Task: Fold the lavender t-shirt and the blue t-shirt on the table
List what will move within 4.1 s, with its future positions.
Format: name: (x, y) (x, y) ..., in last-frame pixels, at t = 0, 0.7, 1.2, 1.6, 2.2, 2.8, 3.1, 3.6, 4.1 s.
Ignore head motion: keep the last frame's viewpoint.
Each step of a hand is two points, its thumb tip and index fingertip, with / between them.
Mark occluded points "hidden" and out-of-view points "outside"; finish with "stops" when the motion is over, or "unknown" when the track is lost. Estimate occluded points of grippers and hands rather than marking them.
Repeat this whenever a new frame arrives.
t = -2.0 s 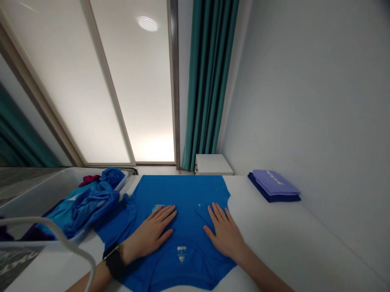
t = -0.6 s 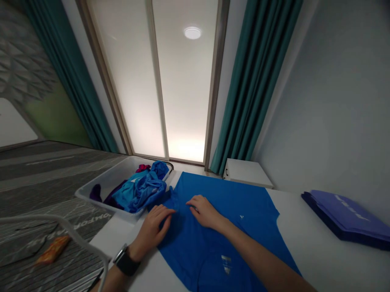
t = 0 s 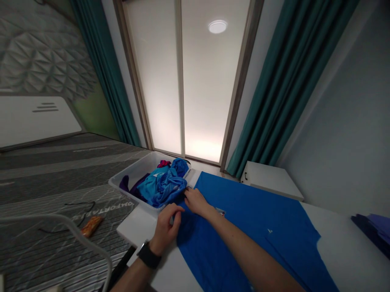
blue t-shirt: (241, 235) (244, 237) (246, 237) (247, 235) (254, 236) (297, 247) stops
left hand: (178, 212)/(184, 214) (189, 214)/(192, 208) (199, 206)/(205, 200) (202, 192)/(205, 187) (210, 206)/(213, 197) (219, 226)/(221, 208) (225, 222)/(225, 205) (232, 228)/(232, 209) (231, 235)/(231, 214)
right hand: (186, 199)/(180, 194) (216, 209)/(211, 203) (219, 212)/(215, 199) (224, 209)/(214, 195) (226, 213)/(220, 206) (273, 235)/(277, 221) (277, 232)/(280, 218) (288, 240)/(291, 224) unknown

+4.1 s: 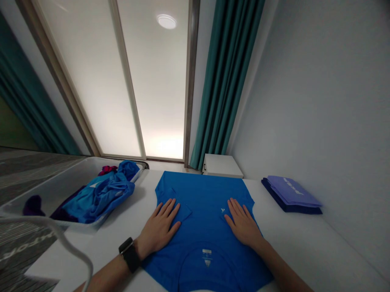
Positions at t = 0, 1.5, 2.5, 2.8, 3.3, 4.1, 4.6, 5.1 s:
left hand: (180, 223)/(181, 205) (142, 253)/(142, 256) (155, 202)/(162, 197) (157, 194)/(162, 189) stops

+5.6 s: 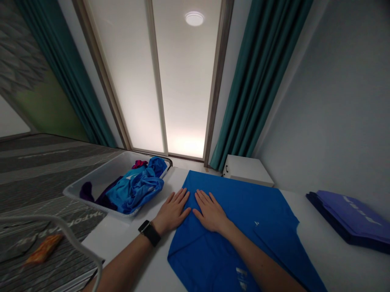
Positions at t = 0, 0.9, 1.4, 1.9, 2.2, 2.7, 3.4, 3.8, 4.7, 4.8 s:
left hand: (190, 209)/(191, 193) (183, 241)/(191, 216) (179, 234)/(187, 211) (172, 250)/(184, 227) (185, 223)/(192, 205) (190, 237)/(199, 211) (193, 236)/(200, 210) (205, 253)/(213, 227) (175, 251)/(172, 253) (174, 251)/(173, 252)
right hand: (193, 209)/(195, 194) (193, 209)/(195, 193) (213, 213)/(211, 198) (219, 235)/(214, 215) (211, 238)/(204, 218) (201, 249)/(194, 225) (226, 240)/(222, 216) (266, 248)/(265, 227) (294, 281)/(284, 255) (306, 289)/(296, 267)

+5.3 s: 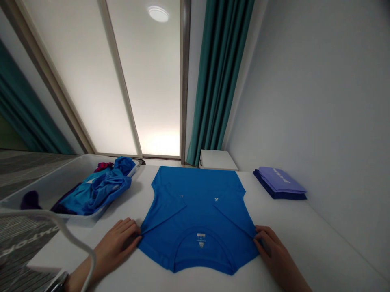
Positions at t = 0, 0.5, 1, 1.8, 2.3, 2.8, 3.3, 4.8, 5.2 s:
left hand: (142, 235)/(139, 239) (140, 235)/(138, 239) (180, 228)/(183, 206) (184, 263)/(193, 224) (184, 256)/(193, 225) (182, 220)/(184, 200) (181, 228)/(184, 204) (166, 183)/(164, 175) (168, 174)/(166, 169)
right hand: (256, 239)/(255, 243) (255, 237)/(253, 237) (216, 224)/(216, 204) (210, 250)/(205, 222) (212, 252)/(206, 223) (208, 222)/(210, 203) (209, 230)/(211, 208) (224, 190)/(227, 181) (223, 180)/(226, 174)

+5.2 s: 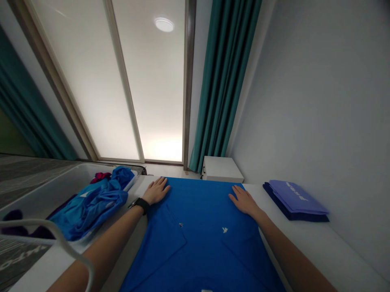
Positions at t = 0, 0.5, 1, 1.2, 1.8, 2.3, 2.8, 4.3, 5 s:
blue t-shirt: (203, 237) (203, 237) (202, 229) (202, 228) (202, 227) (202, 227) (202, 230) (202, 226) (202, 229)
left hand: (169, 186)/(167, 180) (166, 184)/(165, 179) (161, 175)/(164, 176) (162, 175)/(163, 177) (162, 174)/(162, 177) (157, 176)/(158, 178) (151, 195)/(151, 198) (165, 173)/(166, 174) (168, 196)/(170, 190)
right hand: (230, 195)/(233, 187) (233, 193)/(234, 186) (242, 183)/(238, 182) (241, 184)/(238, 184) (241, 182)/(239, 185) (246, 185)/(245, 188) (253, 205)/(252, 209) (249, 201)/(245, 198) (248, 201)/(245, 199)

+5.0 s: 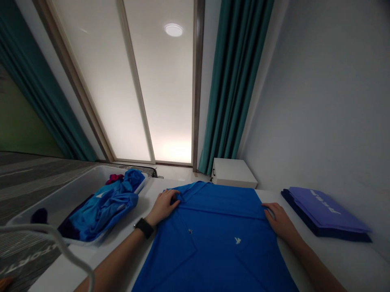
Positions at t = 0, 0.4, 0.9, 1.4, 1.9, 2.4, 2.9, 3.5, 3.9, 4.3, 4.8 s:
left hand: (177, 200)/(180, 194) (179, 199)/(180, 198) (181, 203)/(182, 202) (182, 202)/(182, 202) (181, 202)/(182, 202) (181, 202)/(181, 202) (181, 201)/(181, 201) (181, 201)/(181, 202) (181, 201)/(181, 200) (174, 189)/(173, 188) (171, 164)/(169, 164)
right hand: (265, 210)/(261, 206) (265, 210)/(261, 207) (266, 208)/(261, 204) (255, 190)/(254, 189) (251, 187)/(250, 189) (255, 188)/(254, 191) (253, 202)/(251, 206) (244, 209)/(239, 199) (254, 208)/(253, 208) (261, 200)/(261, 203) (259, 174)/(258, 173)

